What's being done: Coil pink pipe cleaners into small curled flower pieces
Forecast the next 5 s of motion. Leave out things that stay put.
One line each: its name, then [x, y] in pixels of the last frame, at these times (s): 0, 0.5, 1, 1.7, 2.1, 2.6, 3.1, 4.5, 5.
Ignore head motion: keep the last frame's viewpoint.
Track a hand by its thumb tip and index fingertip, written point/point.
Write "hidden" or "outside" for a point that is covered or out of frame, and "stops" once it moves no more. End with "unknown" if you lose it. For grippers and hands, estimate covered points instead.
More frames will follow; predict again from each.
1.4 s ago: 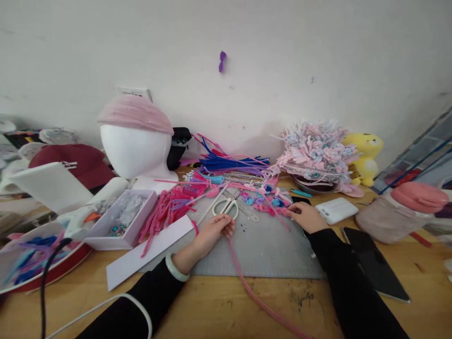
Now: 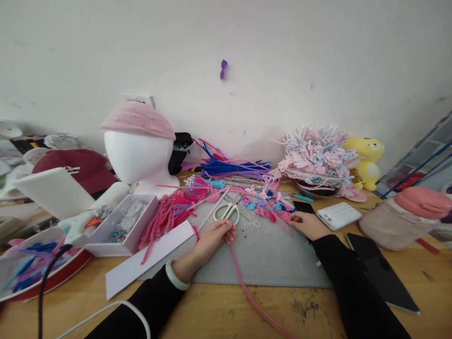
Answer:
long pink fuzzy strand: [246, 293] [243, 288] [243, 287] [240, 281] [239, 275] [239, 280] [240, 283] stops
pink pipe cleaner: [286, 227] [285, 227] [282, 204] [264, 237] [268, 239] [270, 242] [269, 240] [265, 238] [265, 240]
thin white stick: [213, 210] [213, 210] [213, 210] [213, 210] [216, 202] [223, 194] [245, 209] stops
left hand: [233, 223]/[235, 230] [234, 223]/[235, 230] [233, 222]/[234, 229] [222, 213]/[226, 215] [206, 221]/[205, 219] [214, 212]/[216, 216] [228, 221]/[228, 229] [229, 221]/[232, 227] [229, 222]/[232, 222]
right hand: [289, 222]/[287, 221] [285, 210]/[286, 213] [278, 201]/[277, 206] [233, 228]/[224, 215] [230, 220]/[225, 217] [232, 220]/[224, 216] [230, 222]/[231, 235] [229, 226]/[224, 230] [230, 227]/[225, 235]

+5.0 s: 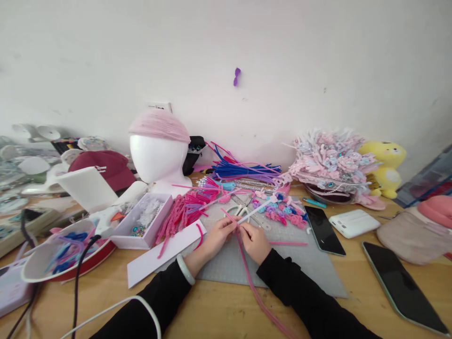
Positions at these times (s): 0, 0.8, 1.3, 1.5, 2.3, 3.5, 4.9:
pink pipe cleaner: [275, 243] [275, 242] [274, 242] [274, 242] [274, 241] [296, 240] hidden
thin white stick: [255, 211] [260, 213] [254, 209] [259, 212] [262, 214] [277, 270] [268, 218]
left hand: [240, 223]/[242, 223] [241, 222]/[241, 231] [240, 222]/[240, 223] [240, 223]/[239, 227] [238, 221]/[237, 230] [251, 249]/[240, 253] [244, 224]/[244, 232]
right hand: [241, 228]/[236, 236] [239, 228]/[240, 241] [238, 229]/[239, 242] [239, 228]/[239, 241] [238, 227]/[242, 242] [246, 248]/[253, 252] [242, 232]/[241, 239]

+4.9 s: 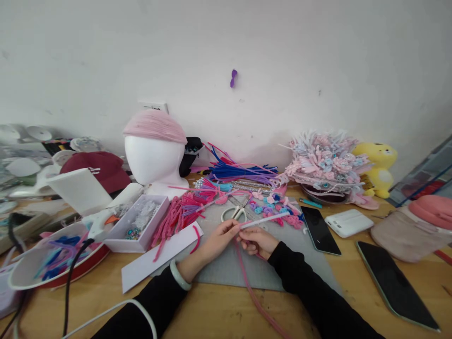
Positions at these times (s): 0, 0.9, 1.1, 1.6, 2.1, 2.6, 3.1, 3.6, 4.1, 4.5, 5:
thin white stick: [265, 219] [261, 211] [261, 214] [259, 210] [267, 217] [267, 219] [267, 217] [262, 212] stops
left hand: [241, 226]/[241, 233] [238, 225]/[239, 232] [238, 224]/[237, 233] [239, 226]/[243, 231] [244, 230]/[247, 245] [242, 229]/[246, 229] [241, 227]/[241, 230] [239, 225]/[237, 230] [240, 224]/[238, 228] [241, 228]/[240, 231] [240, 225]/[244, 229]
right hand: [239, 234]/[238, 240] [238, 229]/[238, 231] [237, 228]/[238, 233] [237, 230]/[238, 234] [242, 222]/[241, 238] [242, 223]/[239, 234] [243, 222]/[242, 234] [238, 230]/[240, 230] stops

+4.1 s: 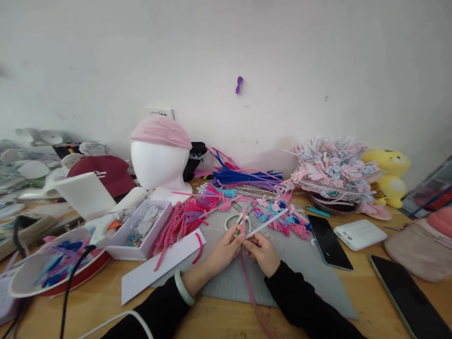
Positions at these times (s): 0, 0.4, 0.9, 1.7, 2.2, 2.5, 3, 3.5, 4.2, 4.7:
long pink fuzzy strand: [251, 292] [252, 294] [252, 297] [253, 298] [253, 297] [255, 303] [254, 301] stops
thin white stick: [266, 223] [265, 221] [265, 221] [277, 234] [276, 231] [293, 280] [276, 246] [263, 221] [285, 270] hidden
left hand: [245, 232]/[243, 236] [247, 236]/[246, 240] [245, 234]/[249, 237] [245, 232]/[243, 238] [248, 240]/[246, 248] [259, 268]/[252, 269] [250, 251]/[251, 246] [242, 235]/[244, 239] [254, 255]/[246, 261] [244, 242]/[246, 245]
right hand: [243, 239]/[244, 241] [244, 238]/[246, 241] [244, 237]/[244, 238] [245, 238]/[246, 249] [247, 246]/[248, 252] [257, 268]/[256, 274] [256, 247]/[253, 251] [246, 241]/[241, 245] [252, 256]/[255, 261] [251, 242]/[249, 246]

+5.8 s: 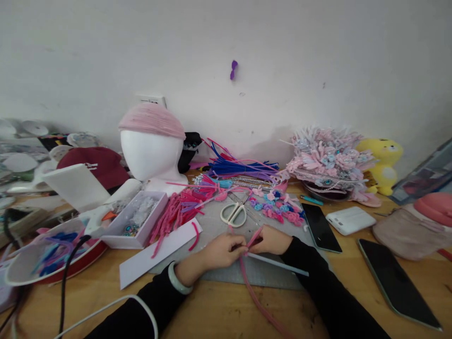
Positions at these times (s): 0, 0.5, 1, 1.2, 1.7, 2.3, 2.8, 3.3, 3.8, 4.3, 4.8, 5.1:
pink pipe cleaner: hidden [283, 238] [240, 231] [242, 243] [243, 229] [244, 245] [242, 230] [240, 225] [250, 217] [269, 206] [239, 225] [240, 227]
thin white stick: [277, 264] [270, 242] [264, 223] [271, 244] [271, 225] [273, 248] [265, 228] [258, 211] [257, 212] [240, 214] [222, 216] [222, 216]
left hand: [248, 249]/[242, 257] [240, 232]/[244, 234] [240, 225]/[234, 235] [244, 237]/[237, 244] [238, 229]/[239, 233] [245, 239]/[239, 246] [238, 229]/[239, 235] [237, 223]/[234, 228] [244, 232]/[239, 225] [221, 215]/[220, 208] [241, 226]/[240, 225] [244, 232]/[243, 228]
right hand: [247, 252]/[251, 254] [246, 233]/[245, 235] [241, 234]/[241, 238] [245, 242]/[247, 245] [246, 230]/[244, 233] [248, 242]/[249, 245] [247, 230]/[245, 235] [244, 225]/[242, 228] [259, 216]/[255, 218] [271, 206]/[270, 206] [242, 229]/[240, 227] [250, 218]/[251, 220]

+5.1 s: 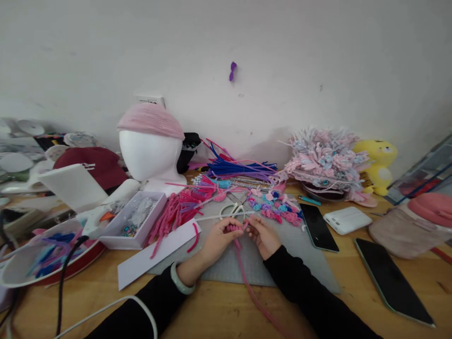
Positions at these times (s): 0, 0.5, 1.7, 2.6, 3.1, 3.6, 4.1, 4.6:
left hand: [243, 232]/[242, 228] [239, 225]/[237, 223] [240, 227]/[236, 225] [237, 222]/[238, 218] [239, 225]/[241, 224] [241, 230]/[242, 235] [243, 231]/[240, 238] [240, 231]/[237, 236]
right hand: [249, 218]/[250, 220] [256, 214]/[253, 213] [244, 229]/[238, 227] [245, 226]/[241, 225] [243, 227]/[239, 227] [243, 233]/[237, 230] [242, 238]/[239, 237] [242, 240]/[243, 242]

